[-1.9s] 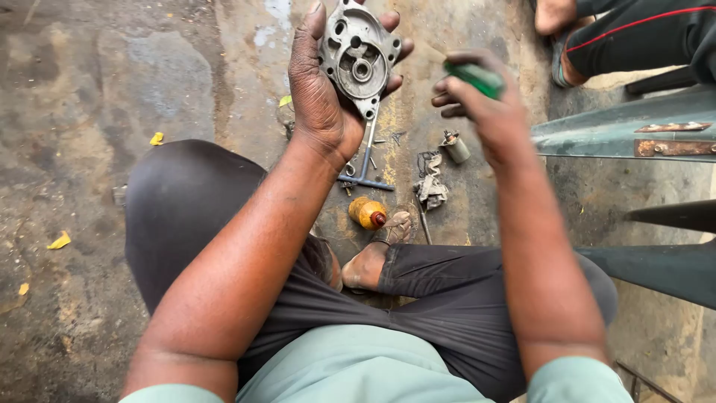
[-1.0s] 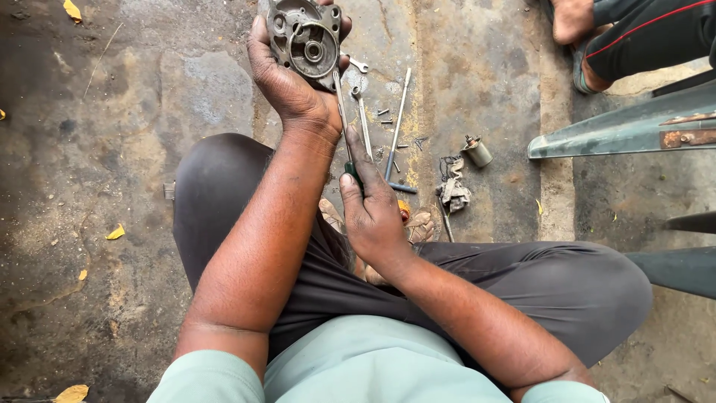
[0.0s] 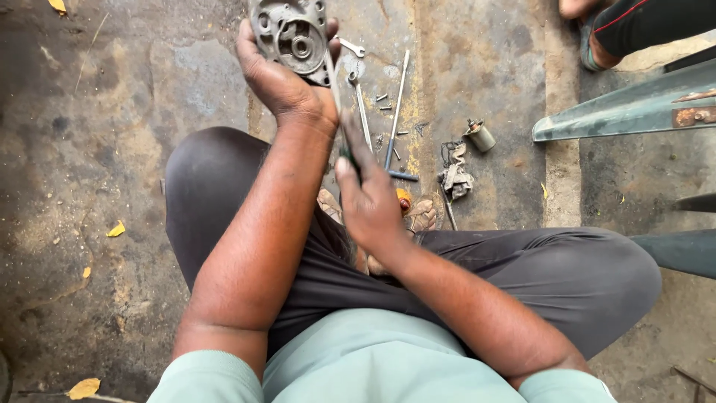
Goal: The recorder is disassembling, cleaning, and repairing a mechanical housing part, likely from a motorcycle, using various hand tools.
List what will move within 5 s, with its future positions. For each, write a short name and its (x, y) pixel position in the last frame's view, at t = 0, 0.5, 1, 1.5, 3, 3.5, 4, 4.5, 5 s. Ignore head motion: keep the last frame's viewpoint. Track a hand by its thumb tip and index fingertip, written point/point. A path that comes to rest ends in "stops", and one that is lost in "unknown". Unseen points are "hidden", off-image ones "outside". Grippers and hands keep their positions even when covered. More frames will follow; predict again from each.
left hand: (241, 25)/(282, 3) (237, 22)/outside (248, 24)/(286, 12) (242, 22)/(276, 6) (245, 21)/(281, 7) (244, 24)/(278, 13) (247, 29)/(283, 19) (241, 24)/(281, 13) (248, 24)/(286, 15)

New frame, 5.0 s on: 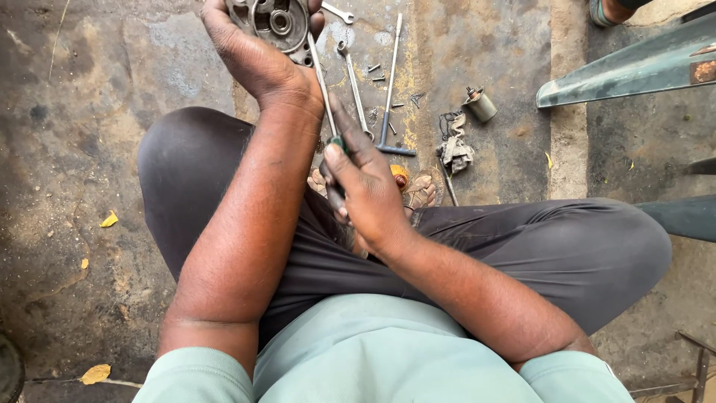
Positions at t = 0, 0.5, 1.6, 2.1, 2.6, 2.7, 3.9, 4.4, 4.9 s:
gray metal housing cover: (274, 18) (288, 17) (380, 44) (381, 50) (389, 59) (387, 58) (388, 60) (391, 64) (396, 67)
green-handled flathead screwdriver: (337, 142) hidden (533, 142) (449, 182) (451, 184) (449, 181) (430, 187) (457, 177) (452, 171)
left hand: outside outside outside outside (346, 6)/(416, 12) (343, 7)/(414, 10) (348, 10)/(409, 19) (347, 10)/(411, 21) (358, 18)/(412, 33)
right hand: (326, 153)/(335, 99) (316, 162)/(312, 136) (501, 113)/(481, 113) (405, 139)/(404, 132) (408, 142)/(400, 133) (403, 138)/(397, 129) (390, 133)/(385, 124) (400, 130)/(396, 123) (392, 113)/(392, 102)

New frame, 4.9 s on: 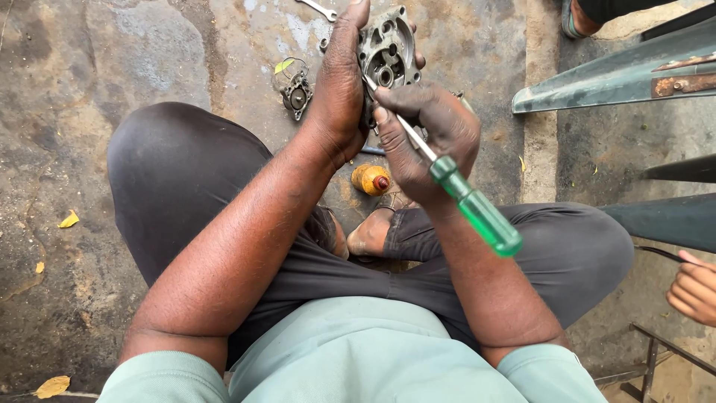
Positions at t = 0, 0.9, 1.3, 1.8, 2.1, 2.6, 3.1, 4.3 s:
green-handled flathead screwdriver: (442, 168) (479, 159) (482, 150) (483, 144) (481, 140) (479, 142) (488, 127) (481, 133)
left hand: (353, 8)/(405, 29) outside/(419, 19) (354, 6)/(417, 24) (350, 7)/(411, 26) (346, 8)/(410, 26) (352, 11)/(409, 28) (350, 11)/(411, 30) (349, 9)/(405, 28)

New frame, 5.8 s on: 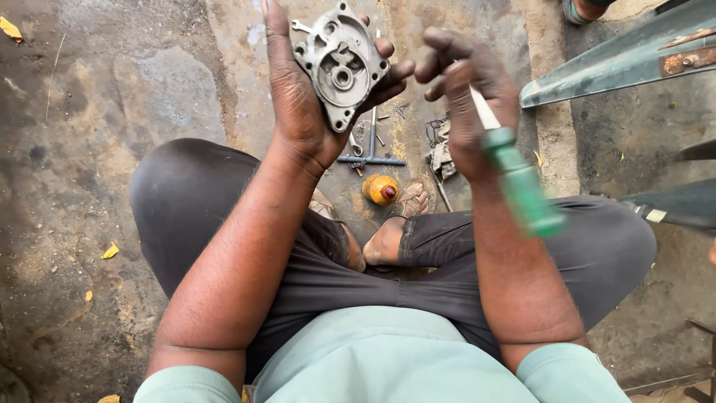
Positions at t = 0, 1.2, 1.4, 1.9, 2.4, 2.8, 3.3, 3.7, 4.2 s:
gray metal housing cover: (341, 65) (331, 67) (329, 67) (325, 66) (346, 73) (345, 79) (347, 75) (342, 74) (340, 75)
green-handled flathead screwdriver: (498, 140) (446, 179) (439, 184) (434, 178) (457, 176) (458, 175) (464, 175) (451, 180) (451, 179)
left hand: (259, 9)/(360, 24) (309, 45)/(346, 12) (304, 41)/(342, 12) (299, 42)/(338, 13) (329, 49)/(363, 21) (330, 58)/(362, 28) (326, 54)/(359, 23) (322, 52)/(354, 18) (322, 55)/(352, 23)
right hand: (427, 78)/(426, 58) (375, 127)/(373, 116) (371, 131)/(371, 125) (359, 140)/(360, 139) (383, 133)/(386, 120) (387, 132)/(384, 114) (386, 130)/(384, 118) (375, 139)/(373, 127) (373, 144)/(370, 132)

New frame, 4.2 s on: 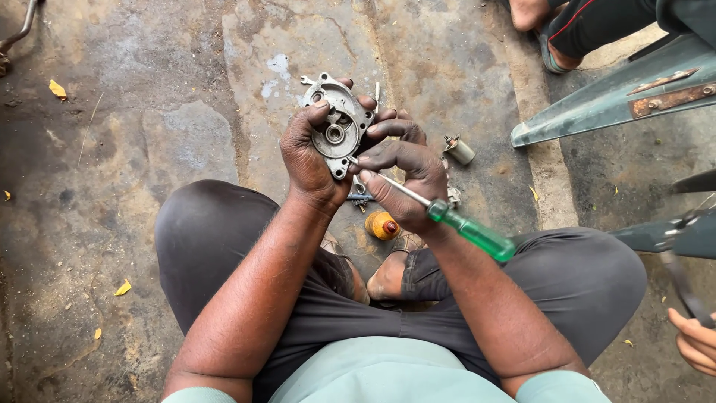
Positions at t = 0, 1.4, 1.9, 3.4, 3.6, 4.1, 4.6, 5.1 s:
gray metal housing cover: (337, 123) (347, 125) (339, 130) hidden (269, 114) (329, 124) (340, 121) (344, 121)
green-handled flathead screwdriver: (437, 209) (477, 182) (452, 200) (430, 192) (416, 199) (456, 194) (446, 206) (456, 203)
left hand: (321, 108)/(346, 81) (327, 107)/(363, 81) (321, 113)/(353, 86) unknown
right hand: (366, 180)/(363, 170) (397, 164)/(397, 152) (375, 170)/(372, 158) (462, 176)/(464, 171) (391, 169)/(393, 163) (372, 171)/(370, 155) (365, 178)/(364, 165) (369, 171)/(369, 159)

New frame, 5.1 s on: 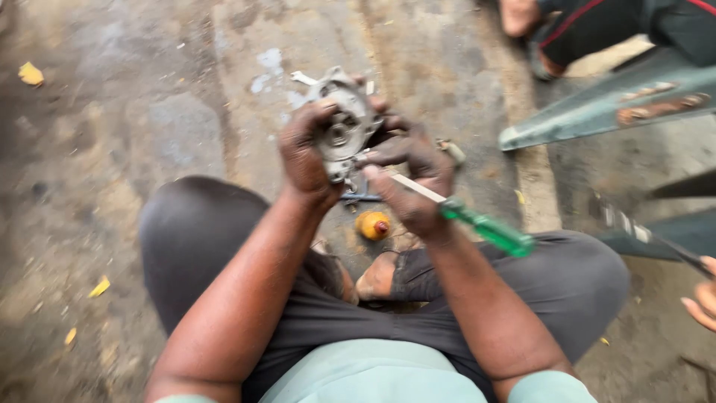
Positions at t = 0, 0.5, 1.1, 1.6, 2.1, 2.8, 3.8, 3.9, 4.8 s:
gray metal housing cover: (342, 124) (339, 126) (339, 126) (339, 126) (333, 131) (340, 126) (349, 132) (345, 128) (360, 130)
green-handled flathead screwdriver: (450, 208) (451, 206) (449, 210) (449, 206) (434, 208) (441, 210) (489, 199) (474, 222) (432, 237)
left hand: (322, 108)/(354, 77) (321, 106)/(356, 80) (321, 110)/(358, 82) (322, 110)/(356, 82) (315, 112)/(347, 88) (322, 110)/(351, 87) (268, 99)/(368, 92) (273, 93)/(365, 86) (326, 100)/(381, 103)
right hand: (366, 174)/(366, 163) (371, 174)/(372, 162) (368, 170)/(371, 163) (367, 169)/(370, 160) (359, 177)/(360, 164) (364, 179)/(366, 164) (403, 148)/(408, 138) (391, 162)/(400, 157) (351, 185)/(364, 181)

